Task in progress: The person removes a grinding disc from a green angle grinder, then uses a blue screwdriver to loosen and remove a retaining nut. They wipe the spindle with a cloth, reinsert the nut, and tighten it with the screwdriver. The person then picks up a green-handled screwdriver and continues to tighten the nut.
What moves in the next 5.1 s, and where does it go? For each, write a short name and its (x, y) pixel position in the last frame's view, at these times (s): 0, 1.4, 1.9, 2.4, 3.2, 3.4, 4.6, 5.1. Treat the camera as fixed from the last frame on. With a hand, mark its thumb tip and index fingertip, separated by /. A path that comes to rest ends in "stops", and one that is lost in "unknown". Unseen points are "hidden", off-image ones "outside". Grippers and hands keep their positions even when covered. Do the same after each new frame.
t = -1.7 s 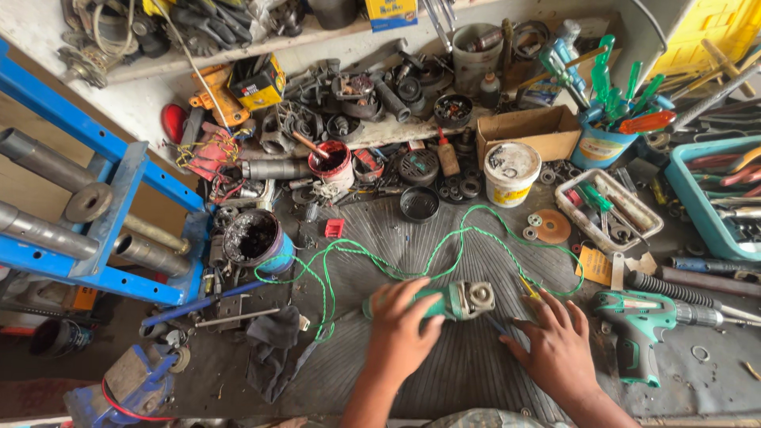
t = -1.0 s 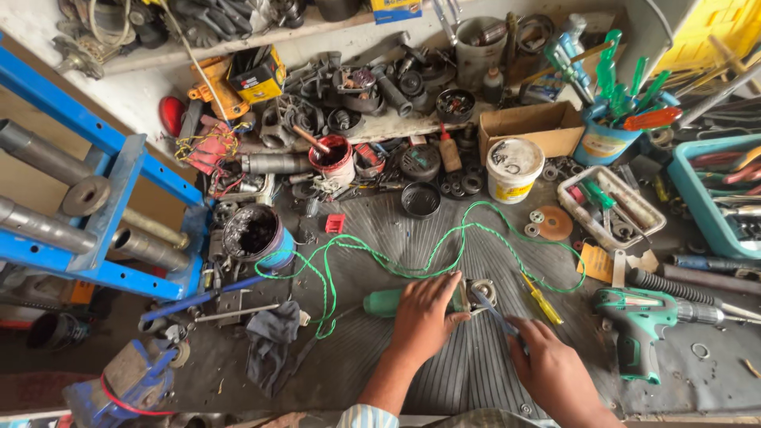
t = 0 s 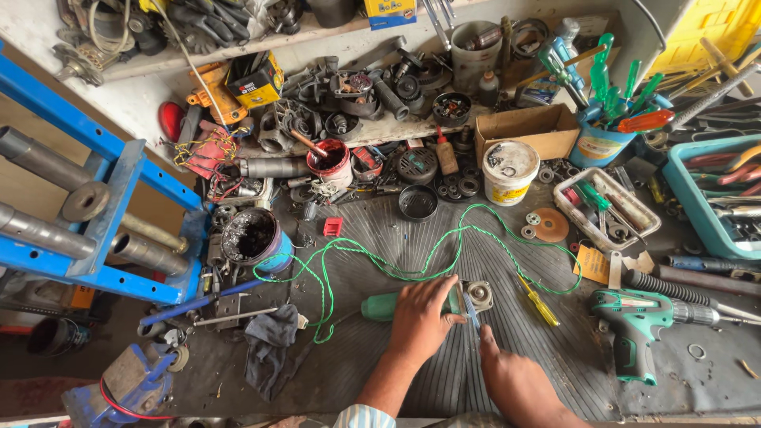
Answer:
green angle grinder: (427, 303) (433, 308) (429, 306) (429, 308) (430, 323) (429, 324) (435, 309) (442, 314)
blue screwdriver: (472, 314) (540, 289) (514, 290) (505, 294) (512, 322) (575, 369) (555, 279) (555, 279)
left hand: (465, 321)/(453, 274) (471, 327)/(459, 280) (470, 325)/(456, 277) (469, 327)/(457, 281) (469, 348)/(462, 307) (468, 349)/(460, 308) (475, 332)/(468, 283) (482, 338)/(479, 288)
right hand: (486, 359)/(487, 322) (572, 298)/(554, 282) (548, 305)/(532, 288) (537, 321)/(536, 310) (547, 349)/(542, 332) (597, 369)/(590, 361) (566, 336)/(572, 325) (598, 199)/(603, 189)

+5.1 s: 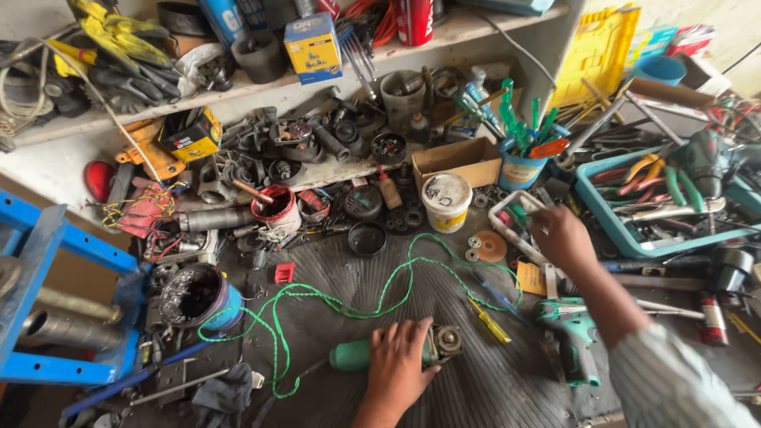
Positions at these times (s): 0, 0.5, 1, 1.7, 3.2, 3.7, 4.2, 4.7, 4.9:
green angle grinder: (396, 350) (396, 337) (401, 338) (398, 345) (397, 338) (394, 327) (394, 328) (395, 337) (397, 340)
green-handled screwdriver: (521, 215) (515, 209) (531, 208) (457, 291) (454, 292) (444, 291) (452, 285) (470, 290) (497, 294)
left hand: (438, 368)/(428, 318) (438, 356)/(426, 306) (448, 355)/(435, 305) (457, 318)/(454, 312) (451, 353)/(446, 315) (449, 343)/(440, 314) (448, 342)/(441, 306) (454, 349)/(443, 308) (465, 348)/(449, 302)
right hand: (519, 219)/(522, 210) (509, 195)/(510, 175) (514, 215)/(516, 197) (459, 271)/(448, 293) (455, 283)/(453, 301) (440, 287)/(438, 297) (455, 266)/(450, 280) (481, 269)/(475, 285) (521, 264)/(510, 270)

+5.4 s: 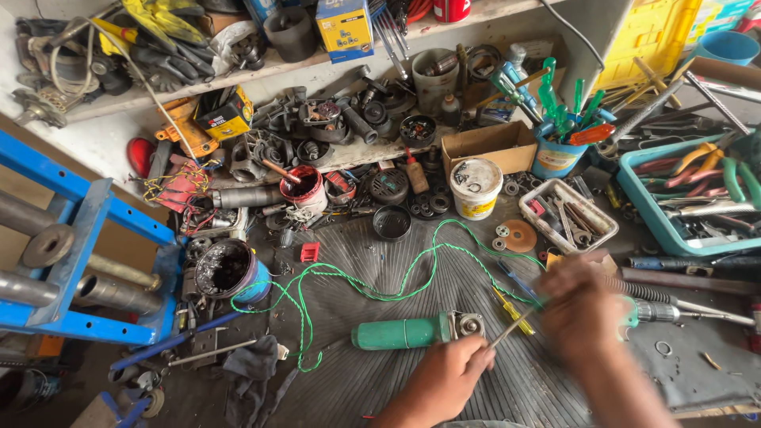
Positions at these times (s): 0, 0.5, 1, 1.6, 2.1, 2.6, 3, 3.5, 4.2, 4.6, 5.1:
green-handled screwdriver: (542, 302) (507, 316) (492, 309) (516, 282) (498, 302) (497, 293) (480, 292) (483, 308) (482, 304) stops
left hand: (485, 354)/(480, 366) (441, 311)/(441, 305) (458, 328)/(451, 325) (470, 326)/(459, 287) (485, 309)/(489, 328) (488, 313)/(488, 304) (485, 317)/(482, 309) (488, 321)/(484, 313) (466, 358)/(442, 310) stops
right hand: (596, 254)/(593, 272) (561, 264)/(557, 282) (536, 273)/(533, 286) (557, 249)/(546, 263) (544, 259)/(535, 279) (500, 268)/(490, 278) (480, 279)/(474, 290) (484, 288)/(475, 300) (485, 281)/(477, 295) (484, 284)/(479, 299) (485, 285)/(484, 299)

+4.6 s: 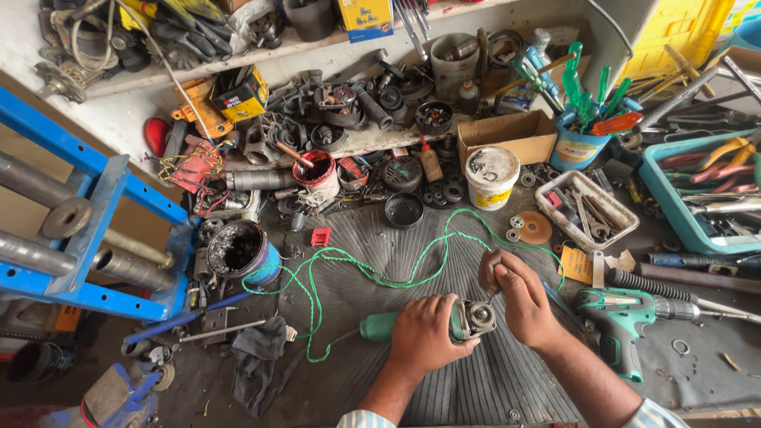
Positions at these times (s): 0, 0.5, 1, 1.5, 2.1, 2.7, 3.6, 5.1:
green angle grinder: (428, 322) (427, 323) (428, 323) (429, 320) (432, 342) (430, 345) (433, 346) (437, 336)
green-handled screwdriver: (495, 284) (494, 287) (495, 286) (494, 281) (498, 298) (495, 303) hidden (499, 281)
left hand: (475, 342)/(455, 296) (475, 343)/(454, 296) (476, 343)/(455, 296) (476, 339)/(456, 294) (485, 360)/(464, 309) (484, 362)/(462, 312) (504, 311)/(537, 295) (506, 309)/(502, 300)
right hand: (500, 267)/(494, 282) (501, 269)/(499, 283) (503, 269)/(502, 285) (501, 270)/(504, 285) (494, 287)/(498, 302) (499, 276)/(489, 285) (483, 310)/(481, 284) (490, 300)/(508, 284)

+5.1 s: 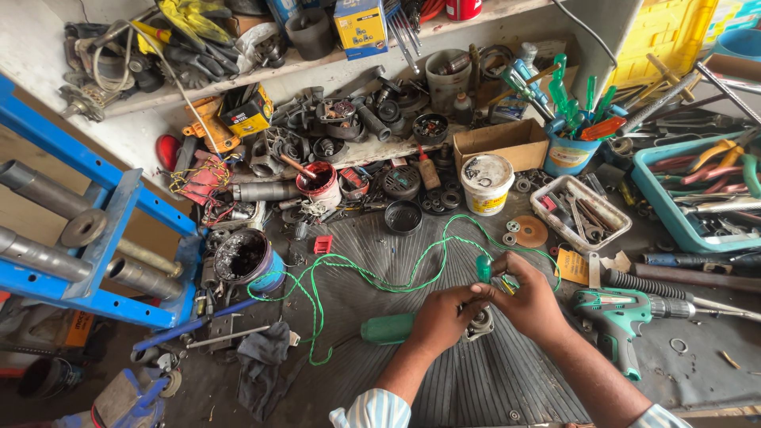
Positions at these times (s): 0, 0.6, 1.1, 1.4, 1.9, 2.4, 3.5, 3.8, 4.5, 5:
green-handled screwdriver: (484, 272) (486, 287) (486, 285) (489, 282) (486, 271) (492, 271) (490, 279) (481, 283) (488, 284) (491, 287)
right hand: (476, 291)/(494, 276) (493, 268)/(480, 268) (495, 262)/(486, 270) (477, 263)/(479, 281) (484, 265)/(487, 266) (494, 266)/(487, 262) (496, 263)/(478, 278) (493, 272)/(482, 275) (495, 269)/(477, 281) (497, 271)/(482, 288)

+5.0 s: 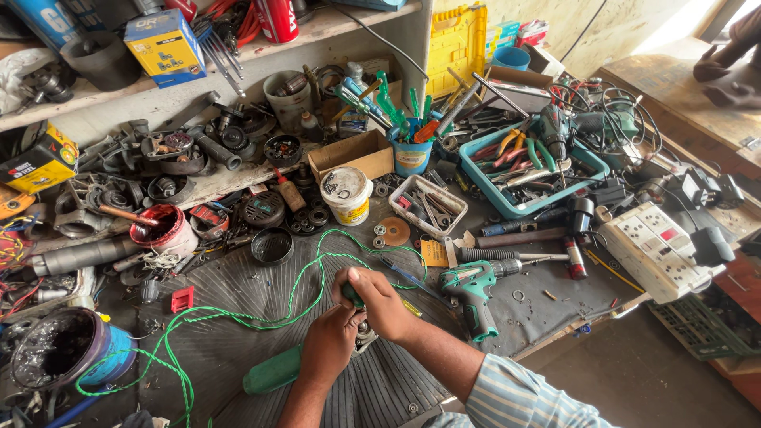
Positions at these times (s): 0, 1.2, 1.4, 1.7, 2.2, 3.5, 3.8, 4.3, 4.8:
right hand: (349, 275)/(341, 296) (348, 271)/(340, 292) (352, 273)/(344, 287) (348, 265)/(333, 285) (349, 261)/(340, 284) (341, 308)/(342, 290) (347, 304)/(344, 286) stops

